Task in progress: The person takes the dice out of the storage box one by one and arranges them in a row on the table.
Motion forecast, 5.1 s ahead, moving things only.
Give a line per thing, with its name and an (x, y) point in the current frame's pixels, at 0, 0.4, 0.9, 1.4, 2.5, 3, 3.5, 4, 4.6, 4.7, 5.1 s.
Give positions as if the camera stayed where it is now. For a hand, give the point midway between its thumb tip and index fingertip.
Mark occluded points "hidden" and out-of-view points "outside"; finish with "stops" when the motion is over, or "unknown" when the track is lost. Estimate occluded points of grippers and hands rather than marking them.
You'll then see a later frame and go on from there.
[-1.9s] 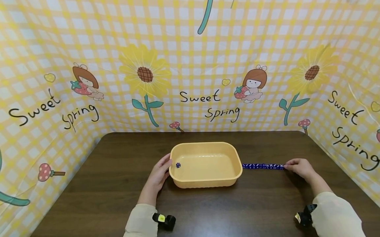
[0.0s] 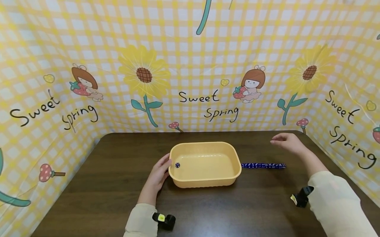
right hand: (264, 140) (252, 134) (233, 132) (211, 135) (181, 149) (173, 156) (171, 160) (171, 163) stops

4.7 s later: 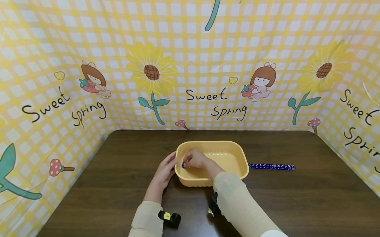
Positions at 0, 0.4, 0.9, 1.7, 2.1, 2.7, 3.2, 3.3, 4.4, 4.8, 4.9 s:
blue die with white pips: (184, 165) (184, 164) (185, 161) (199, 147) (208, 141) (225, 134) (246, 132) (253, 133) (294, 151) (299, 160) (298, 161)
right hand: (177, 164) (178, 164) (180, 161) (192, 147) (202, 141) (219, 134) (239, 132) (245, 133) (287, 150) (291, 159) (291, 160)

